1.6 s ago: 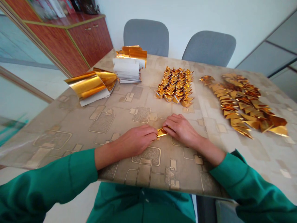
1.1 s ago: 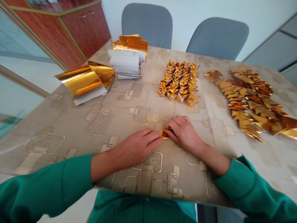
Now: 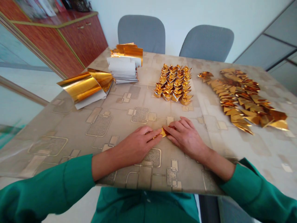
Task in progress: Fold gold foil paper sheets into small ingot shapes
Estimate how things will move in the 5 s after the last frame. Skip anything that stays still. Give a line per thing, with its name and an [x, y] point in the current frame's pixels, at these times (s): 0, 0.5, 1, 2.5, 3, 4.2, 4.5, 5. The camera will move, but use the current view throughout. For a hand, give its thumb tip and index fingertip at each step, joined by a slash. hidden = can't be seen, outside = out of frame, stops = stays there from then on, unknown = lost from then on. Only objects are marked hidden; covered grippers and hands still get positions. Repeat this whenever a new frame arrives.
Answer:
folded gold foil paper ingot: [163, 133] [163, 132] [165, 131] [161, 131] [162, 131] [166, 132] [170, 128] [170, 119]
left hand: [152, 146]/[162, 137] [151, 151]/[162, 139] [148, 157]/[157, 141] [161, 133]/[157, 128] [164, 132]/[163, 129] [163, 132]/[162, 135] [166, 129]/[162, 131] [172, 119]/[166, 122]
right hand: [168, 135]/[164, 130] [165, 133]/[169, 131] [172, 147]/[167, 133] [170, 127]/[169, 127] [168, 127]/[169, 130] [171, 129]/[171, 129] [188, 112]/[181, 107] [173, 125]/[175, 126]

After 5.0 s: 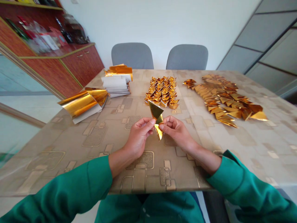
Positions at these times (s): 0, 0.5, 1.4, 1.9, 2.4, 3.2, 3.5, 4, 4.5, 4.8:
folded gold foil paper ingot: [157, 121] [156, 125] [153, 125] [155, 129] [153, 123] [152, 123] [153, 122] [153, 122] [155, 123] [155, 124]
left hand: [158, 121]/[154, 124] [157, 124]/[154, 126] [151, 125]/[150, 124] [155, 128]/[155, 126] [157, 128]/[158, 127] [155, 125]/[155, 127] [156, 125]/[158, 128] [156, 126]/[159, 125] [158, 128]/[159, 131] [159, 129]/[158, 136]
right hand: [159, 126]/[163, 127] [160, 129]/[163, 128] [162, 131]/[156, 124] [161, 140]/[157, 137] [159, 128]/[164, 132] [158, 137]/[155, 136] [157, 131]/[161, 134] [157, 130]/[164, 132] [158, 131]/[163, 133] [157, 131]/[162, 133]

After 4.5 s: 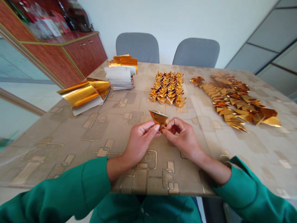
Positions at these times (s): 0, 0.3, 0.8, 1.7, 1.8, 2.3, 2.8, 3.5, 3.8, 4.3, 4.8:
folded gold foil paper ingot: [160, 121] [160, 122] [157, 119] [157, 121] [157, 121] [156, 121] [157, 122] [157, 119] [159, 118] [163, 121] [160, 130]
left hand: [163, 127]/[165, 130] [165, 128]/[163, 135] [160, 123]/[160, 123] [161, 127]/[162, 130] [161, 126]/[161, 126] [161, 126]/[160, 126] [161, 127]/[159, 125] [161, 125]/[153, 127] [159, 124]/[162, 121] [160, 124]/[161, 124] [157, 126]/[157, 125]
right hand: [163, 129]/[169, 132] [162, 130]/[167, 133] [164, 127]/[169, 126] [161, 129]/[168, 134] [161, 129]/[166, 133] [163, 126]/[167, 133] [158, 131]/[164, 134] [165, 124]/[169, 134] [168, 121]/[171, 130] [173, 118]/[172, 130] [165, 134]/[159, 132]

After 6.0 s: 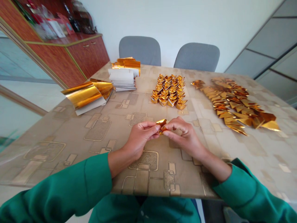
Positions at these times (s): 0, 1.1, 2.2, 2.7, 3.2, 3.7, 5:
left hand: [164, 126]/[159, 128] [168, 132]/[167, 131] [164, 129]/[159, 130] [165, 130]/[159, 130] [162, 127]/[158, 127] [163, 127]/[158, 127] [164, 127]/[161, 126]
right hand: [164, 132]/[164, 133] [166, 131]/[167, 133] [168, 129]/[171, 133] [166, 132]/[170, 136] [166, 130]/[170, 129] [168, 128]/[169, 130] [166, 133]/[169, 138]

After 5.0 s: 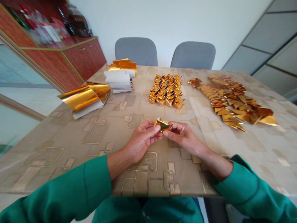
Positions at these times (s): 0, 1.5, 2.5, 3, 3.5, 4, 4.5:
folded gold foil paper ingot: [163, 125] [163, 126] [163, 124] [164, 127] [168, 134] [168, 137] [165, 135]
left hand: [162, 127]/[158, 126] [158, 123]/[157, 123] [160, 126]/[156, 126] [161, 127]/[159, 128] [165, 134]/[163, 136] [164, 135]/[164, 137] [163, 134]/[159, 134]
right hand: [163, 133]/[166, 137] [162, 132]/[168, 138] [163, 130]/[167, 136] [178, 122]/[164, 132] [170, 129]/[172, 136] [172, 131]/[176, 137] [171, 132]/[176, 139]

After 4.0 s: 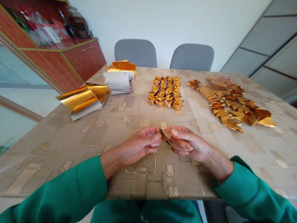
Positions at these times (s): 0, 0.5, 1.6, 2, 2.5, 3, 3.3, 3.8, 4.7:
folded gold foil paper ingot: [167, 139] [164, 137] [161, 138] [162, 136] [162, 133] [163, 130] [164, 131] [162, 127] [148, 106]
left hand: [163, 136]/[162, 139] [162, 136]/[157, 136] [165, 137]/[155, 134] [163, 135]/[156, 132] [165, 137]/[157, 135] [163, 135]/[159, 130] [164, 137]/[164, 127] [160, 131]/[157, 126] [136, 125]/[139, 117]
right hand: [171, 133]/[175, 139] [169, 134]/[174, 141] [164, 133]/[170, 139] [166, 131]/[171, 138] [163, 134]/[162, 131] [166, 132]/[161, 131] [166, 131]/[161, 130] [163, 131]/[163, 128] [149, 108]/[151, 106]

